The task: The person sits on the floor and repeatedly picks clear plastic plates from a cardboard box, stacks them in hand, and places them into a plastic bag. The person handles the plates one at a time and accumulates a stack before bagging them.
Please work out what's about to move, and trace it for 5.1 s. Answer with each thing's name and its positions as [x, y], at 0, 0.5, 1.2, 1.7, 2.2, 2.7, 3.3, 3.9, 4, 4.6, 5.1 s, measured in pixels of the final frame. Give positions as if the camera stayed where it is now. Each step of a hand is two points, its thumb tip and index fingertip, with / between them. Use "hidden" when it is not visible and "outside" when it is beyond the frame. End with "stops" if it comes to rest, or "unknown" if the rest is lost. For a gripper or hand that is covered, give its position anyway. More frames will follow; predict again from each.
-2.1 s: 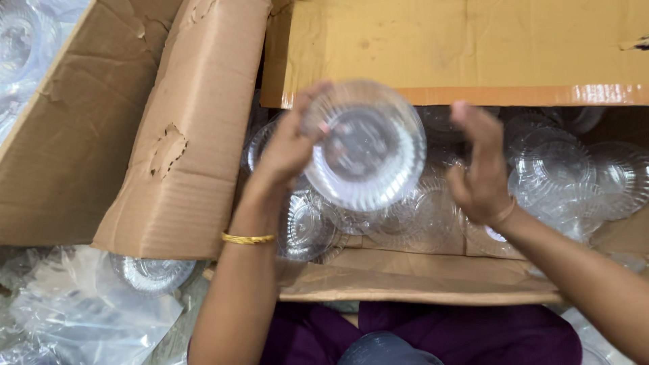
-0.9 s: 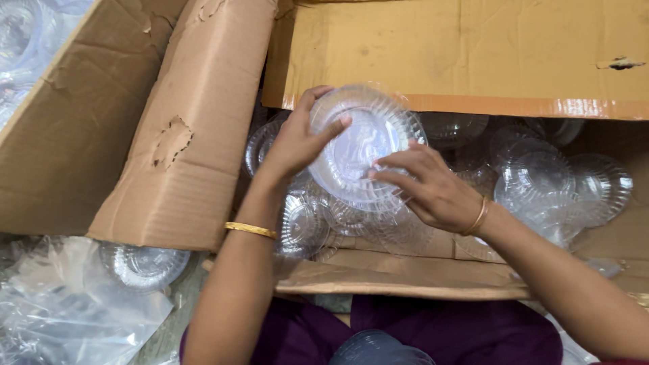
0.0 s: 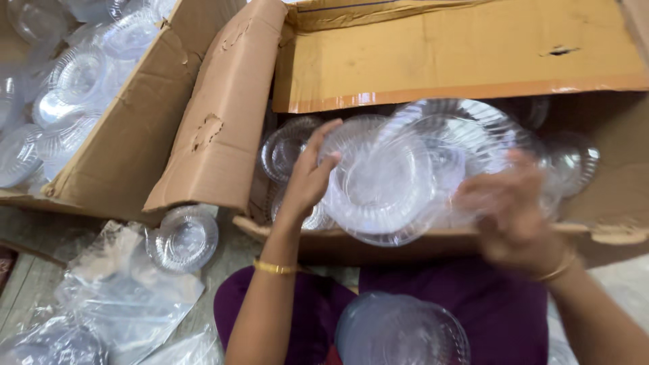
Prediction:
bunch of clear plastic plates: [380, 180] outside [499, 359] outside [472, 359] outside outside outside outside outside outside
thick stack of clear plastic plates: [398, 333] [398, 333] [398, 333] [398, 333] [398, 333] [395, 349] [384, 342] stops
left hand: [337, 155]/[338, 123] [332, 314]/[344, 278] [329, 338]/[322, 302] [383, 355]/[389, 341] [333, 334]/[323, 323] [362, 358]/[364, 312] [375, 343]/[367, 331] [388, 347]/[387, 327] [372, 340]/[366, 326] [385, 351]/[386, 317] [371, 346]/[364, 310]
right hand: [471, 203]/[464, 197] [434, 340]/[433, 294] [515, 348]/[501, 327] [493, 358]/[485, 319] [502, 343]/[492, 320] [552, 351]/[537, 319] [488, 356]/[475, 326] [494, 354]/[478, 328] [488, 355]/[472, 331] [516, 354]/[500, 330] [534, 349]/[522, 322]

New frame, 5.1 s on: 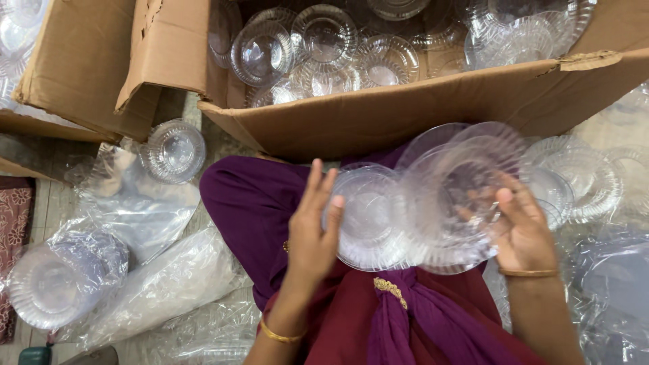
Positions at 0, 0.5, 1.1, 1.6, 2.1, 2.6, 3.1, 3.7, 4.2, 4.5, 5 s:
bunch of clear plastic plates: [461, 200] [441, 205] [438, 198] [455, 198] [408, 229] [378, 216] [387, 218] [385, 218] hidden hidden hidden
few nested clear plastic plates: hidden hidden hidden hidden hidden [267, 46] [263, 56] [304, 53] [388, 213] [391, 228] [401, 223]
left hand: [340, 199]/[335, 174] [314, 189]/[321, 187] [314, 199]/[315, 179] [334, 203]/[326, 174] [351, 218]/[361, 188] [270, 25]/[271, 20] [284, 33]/[291, 31] [260, 73]/[249, 64] [345, 214]/[345, 199] [330, 228]/[343, 220] [322, 230]/[326, 213]
right hand: [501, 194]/[494, 177] [479, 199]/[468, 188] [477, 195]/[472, 189] [488, 189]/[485, 183] [441, 215]/[444, 193] [420, 231]/[425, 185] [434, 244]/[431, 206] [457, 189]/[462, 152] [441, 194]/[437, 180] [460, 211]/[453, 200] [492, 221]/[483, 218]

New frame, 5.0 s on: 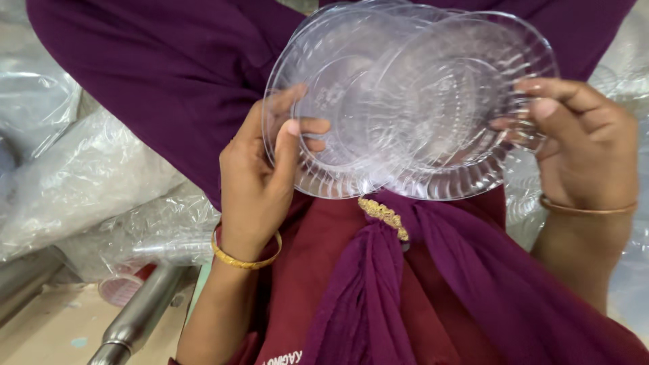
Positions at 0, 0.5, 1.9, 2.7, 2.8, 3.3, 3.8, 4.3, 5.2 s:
thick stack of clear plastic plates: [370, 71] [370, 71] [370, 71] [370, 71] [370, 71] [370, 71] [390, 105] [380, 79] [380, 79]
few nested clear plastic plates: [416, 106] [421, 122] [339, 91] [375, 94] [382, 87] [473, 84] [400, 109] hidden hidden
left hand: [295, 121]/[301, 90] [297, 122]/[323, 106] [221, 107]/[217, 40] [253, 93]/[273, 56] [251, 95]/[269, 54] [321, 126]/[300, 47] [314, 118]/[298, 31] outside outside
right hand: [543, 105]/[532, 99] [505, 121]/[524, 100] [501, 113]/[503, 80] [487, 126]/[480, 94] [481, 126]/[475, 96] [583, 99]/[565, 82] [502, 119]/[522, 57] outside outside

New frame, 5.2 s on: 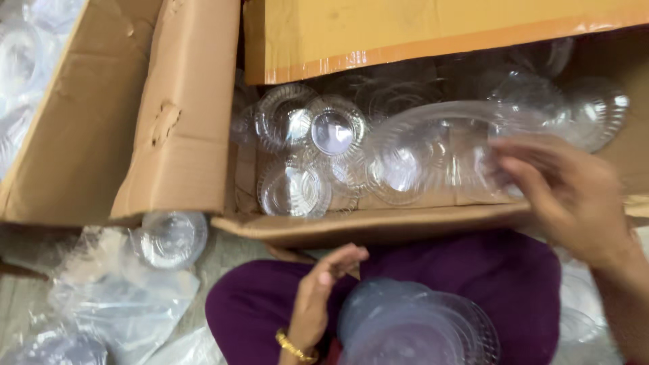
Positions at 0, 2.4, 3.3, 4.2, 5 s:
thick stack of clear plastic plates: [414, 330] [414, 330] [414, 330] [405, 337] outside
clear plastic plate: [461, 152] [523, 333] [440, 306] hidden hidden
clear plastic plate: hidden [318, 157] [417, 337] hidden hidden
clear plastic plate: hidden hidden hidden [300, 192] [416, 362]
left hand: [335, 273]/[359, 247] [261, 130]/[246, 124] [323, 340]/[342, 312] [276, 171]/[281, 169] outside
right hand: [494, 175]/[484, 156] [587, 341]/[577, 339] [495, 323]/[507, 302] [455, 359]/[438, 310] [488, 354]/[482, 311]

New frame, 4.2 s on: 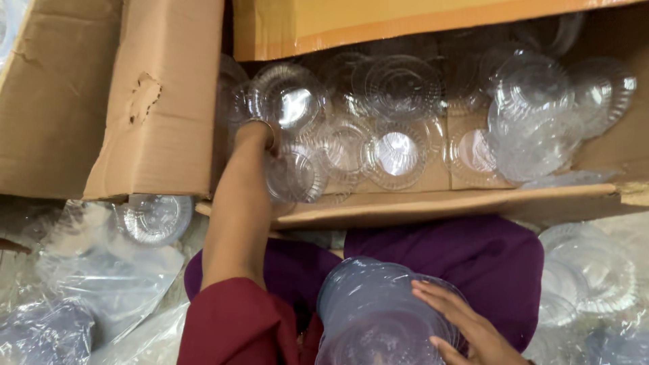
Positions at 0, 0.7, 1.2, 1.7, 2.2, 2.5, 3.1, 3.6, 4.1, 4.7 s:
thick stack of clear plastic plates: [385, 319] outside [393, 355] [394, 352] outside outside outside outside outside outside
clear plastic plate: [289, 172] [391, 345] [404, 344] outside outside outside outside outside outside outside
left hand: [264, 150]/[270, 148] outside outside/[339, 323] [339, 340]/[327, 306] [351, 361]/[357, 333] [354, 310]/[347, 284] [369, 331]/[368, 293] [374, 345]/[385, 328] outside [368, 347]/[381, 313]
right hand: [434, 342]/[421, 294] [465, 339]/[463, 298] [434, 348]/[452, 303] outside/[565, 353] outside outside outside outside/[481, 359] outside/[471, 340] outside/[461, 341]

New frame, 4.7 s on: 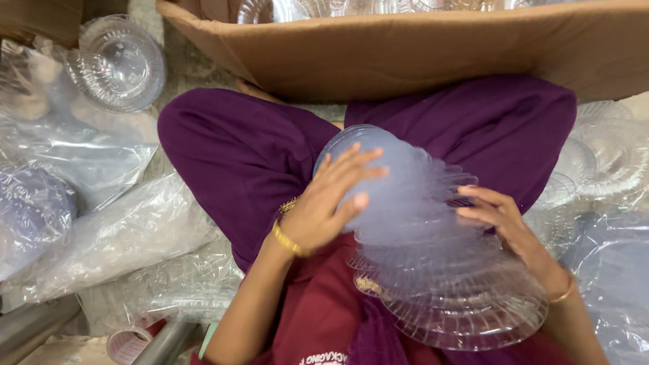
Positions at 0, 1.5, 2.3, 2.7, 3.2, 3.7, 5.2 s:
thick stack of clear plastic plates: [421, 231] [407, 200] [409, 198] [408, 197] [408, 197] [411, 188] [403, 187]
small stack of clear plastic plates: hidden [362, 201] [357, 251] [348, 250] [342, 245] [359, 251] [367, 259]
clear plastic plate: hidden hidden [433, 207] [563, 166] hidden hidden hidden
clear plastic plate: hidden hidden hidden hidden hidden [474, 218] [543, 169]
left hand: [367, 200]/[381, 175] [314, 193]/[306, 145] [325, 203]/[343, 173] [308, 178]/[345, 168] [298, 213]/[335, 167] [333, 204]/[356, 172] [349, 193]/[380, 178]
right hand: [493, 229]/[458, 209] [441, 208]/[470, 169] [467, 200]/[493, 168] [592, 184]/[583, 179] [534, 181]/[541, 172] [486, 204]/[511, 177] [590, 176]/[592, 177]

